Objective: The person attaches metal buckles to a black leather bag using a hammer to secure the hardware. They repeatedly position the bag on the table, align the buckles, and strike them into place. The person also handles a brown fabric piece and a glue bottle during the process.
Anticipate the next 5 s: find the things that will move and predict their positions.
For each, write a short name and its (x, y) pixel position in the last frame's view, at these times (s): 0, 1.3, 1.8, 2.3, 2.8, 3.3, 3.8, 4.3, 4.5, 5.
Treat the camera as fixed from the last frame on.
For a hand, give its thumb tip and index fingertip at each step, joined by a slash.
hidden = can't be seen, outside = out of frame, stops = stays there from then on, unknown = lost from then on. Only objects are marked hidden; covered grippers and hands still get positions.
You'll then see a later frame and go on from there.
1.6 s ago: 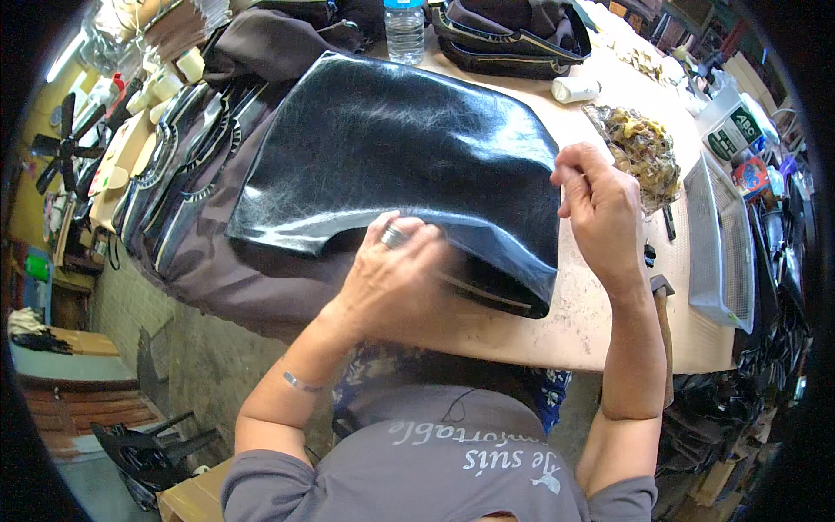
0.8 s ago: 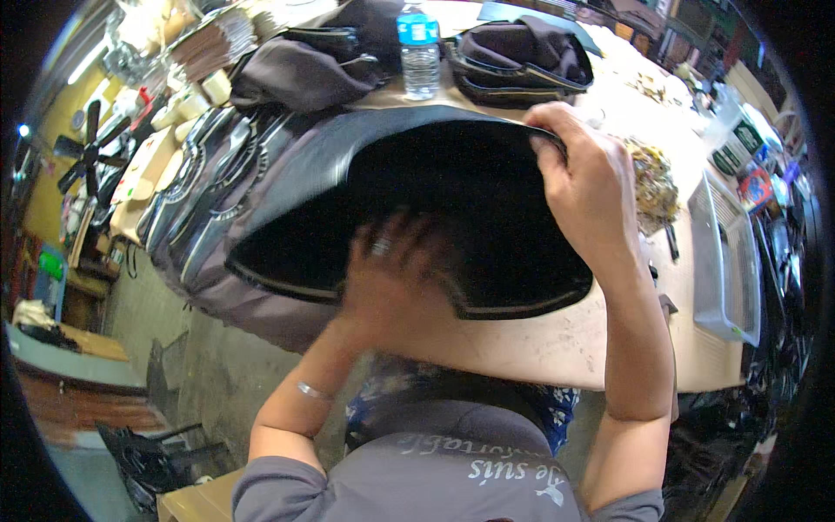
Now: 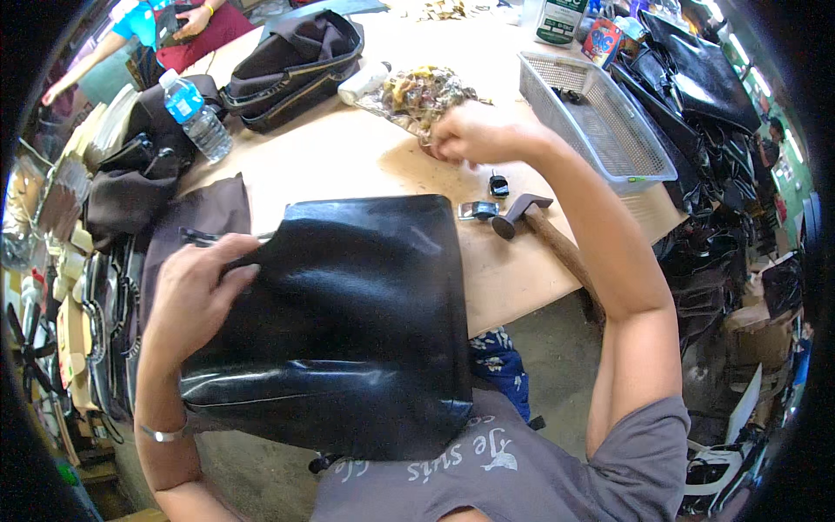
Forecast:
metal buckle with black leather tab: (479, 209) (399, 244) (404, 245) (395, 229) (387, 218) (389, 224) (389, 226) (386, 224) (384, 216) (390, 213)
left hand: (247, 276)/(246, 252) (386, 258)/(387, 252) (392, 263)/(390, 253) (377, 242)/(378, 235) (372, 241)/(377, 232) (374, 241)/(378, 239) (376, 241)/(379, 241) (374, 241)/(367, 229) (358, 236)/(336, 208) (340, 230)/(331, 230)
right hand: (448, 155)/(447, 158) (406, 261)/(389, 219) (406, 251)/(397, 234) (388, 232)/(376, 218) (393, 212)/(379, 204) (390, 220)/(380, 211) (391, 225)/(383, 214) (390, 225)/(383, 214) (388, 216)/(381, 204) (393, 204)/(383, 197)

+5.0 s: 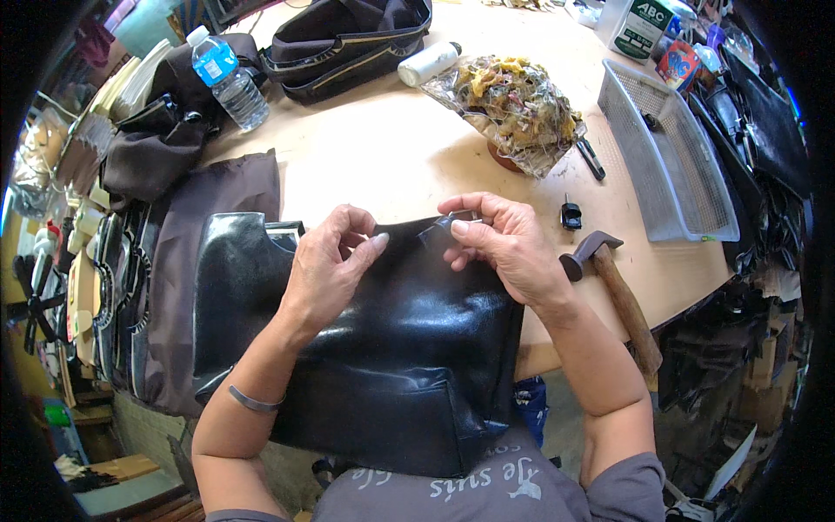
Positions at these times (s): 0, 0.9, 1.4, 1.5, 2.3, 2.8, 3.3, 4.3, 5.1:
black leather bag: (359, 342) (359, 334) (359, 335) (360, 334) (360, 335) (360, 337) (362, 338) (361, 342) (374, 311)
metal buckle with black leather tab: (446, 230) (395, 194) (389, 198) (387, 198) (384, 201) (382, 203) (381, 201) (381, 209) (376, 197)
left hand: (384, 240)/(372, 239) (381, 242)/(370, 223) (382, 242)/(373, 227) (381, 243)/(372, 228) (379, 237)/(373, 230) (378, 237)/(371, 230) (378, 236)/(374, 225) (372, 238)/(373, 234) (369, 241)/(366, 198)
right hand: (453, 223)/(440, 210) (390, 189)/(380, 171) (388, 191)/(375, 175) (385, 193)/(373, 176) (380, 203)/(370, 182) (381, 206)/(367, 183) (381, 207)/(370, 185) (386, 228)/(358, 185) (558, 219)/(561, 203)

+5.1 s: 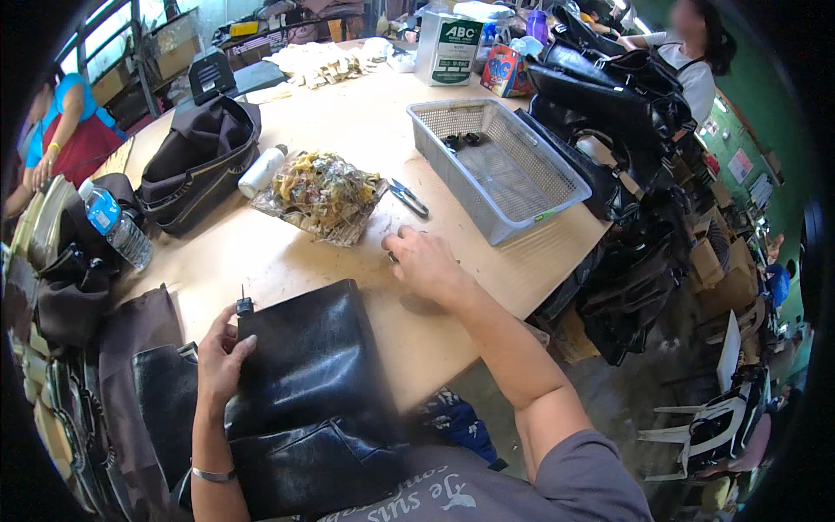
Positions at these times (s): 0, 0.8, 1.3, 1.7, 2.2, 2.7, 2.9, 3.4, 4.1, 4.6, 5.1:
metal buckle with black leather tab: (244, 305) (258, 289) stops
metal buckle with black leather tab: (394, 254) (274, 368) (270, 366) (280, 379) (287, 386) (289, 329) (262, 353) (239, 398) (246, 397) (242, 400) (182, 346)
left hand: (250, 343)/(238, 309) (253, 362)/(257, 350) (270, 366)/(272, 355) (274, 381)/(269, 362) (281, 395)/(272, 374) (303, 474)/(294, 443) (306, 453)/(295, 423) (251, 417)/(260, 403) (256, 410)/(266, 402) (250, 413)/(254, 403) (182, 378)/(165, 349)
right hand: (396, 267)/(395, 251) (289, 382)/(264, 353) (307, 373)/(279, 350) (303, 387)/(271, 366) (300, 401)/(284, 375) (299, 312)/(303, 313) (275, 338)/(279, 334) (250, 384)/(250, 383) (255, 391)/(254, 384) (258, 413)/(248, 397) (195, 340)/(192, 333)

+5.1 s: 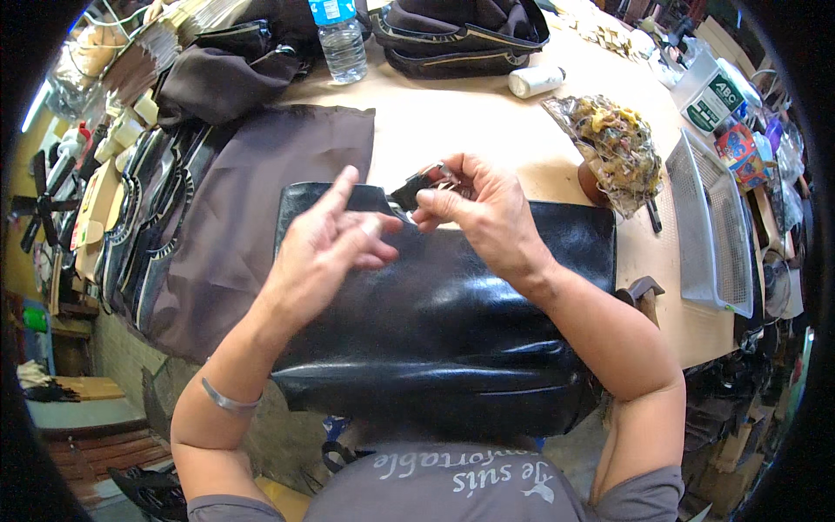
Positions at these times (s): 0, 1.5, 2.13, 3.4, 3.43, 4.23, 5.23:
black leather bag: (444, 313) (425, 305) stops
metal buckle with black leather tab: (420, 189) (382, 177) stops
left hand: (373, 221)/(354, 175) (374, 209)/(372, 198) (371, 209)/(371, 196) (370, 211)/(370, 197) (369, 212)/(370, 197) (371, 213)/(369, 199) (372, 213)/(366, 208)
right hand: (425, 191)/(421, 180) (388, 175)/(377, 174) (381, 175)/(374, 177) (381, 181)/(376, 183) (381, 181)/(375, 182) (377, 172)/(373, 183) (380, 180)/(371, 175)

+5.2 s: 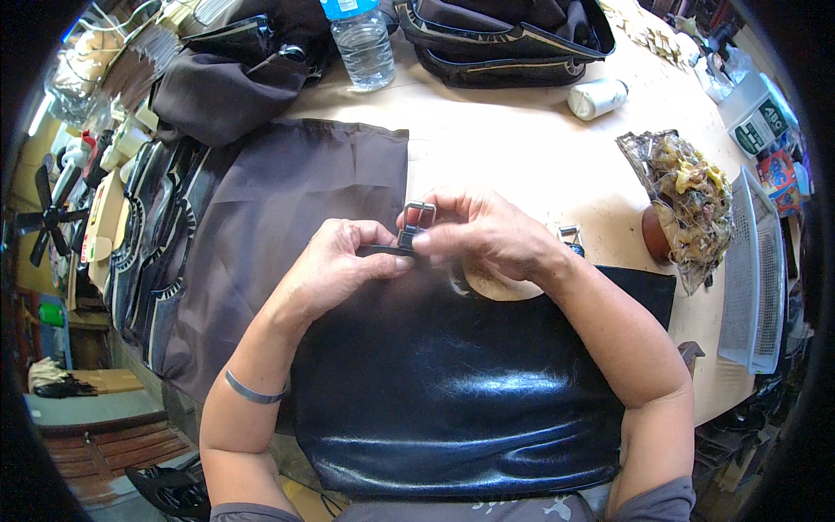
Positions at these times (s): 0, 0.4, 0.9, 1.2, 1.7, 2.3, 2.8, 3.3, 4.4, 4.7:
black leather bag: (463, 373) (464, 373) (470, 378) (480, 394) (394, 287) (513, 277) (517, 286) (506, 272) (508, 311) (506, 299)
metal buckle with black leather tab: (570, 240) (570, 240) (572, 247) (573, 251) (588, 302) (600, 371) stops
metal buckle with black leather tab: (414, 227) (412, 221) (409, 225) (399, 236) (413, 321) (426, 402) stops
hammer with wooden handle: (689, 352) (689, 352) (689, 352) (689, 352) (678, 353) (666, 353) (685, 359) (635, 335) (647, 367) (612, 378)
left hand: (406, 270)/(399, 262) (404, 262)/(400, 254) (402, 263)/(400, 254) (393, 290)/(388, 277) (58, 186)/(51, 155) (414, 442)/(418, 438) (398, 431)/(431, 410) (364, 352)/(385, 343) (332, 380)/(367, 358) (325, 376)/(370, 353)
right hand: (418, 237)/(406, 225) (424, 214)/(407, 212) (517, 230)/(514, 224) (585, 275)/(592, 235) unknown

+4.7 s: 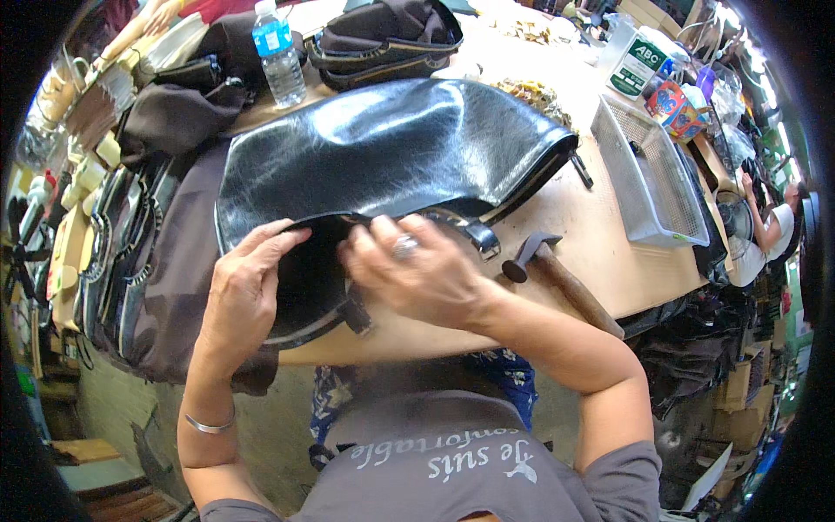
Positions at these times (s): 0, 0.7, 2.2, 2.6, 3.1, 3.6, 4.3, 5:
black leather bag: (378, 183) (350, 196) (756, 145) (725, 230) (734, 191) hidden hidden hidden
left hand: (266, 256)/(295, 227) (163, 229)/(173, 204) (252, 246)/(252, 231) (247, 246)/(247, 231) (258, 247)/(259, 230) (272, 244)/(271, 228) (291, 266)/(286, 243) (283, 245)/(279, 209)
right hand: (385, 268)/(370, 245) (508, 246)/(497, 231) unknown

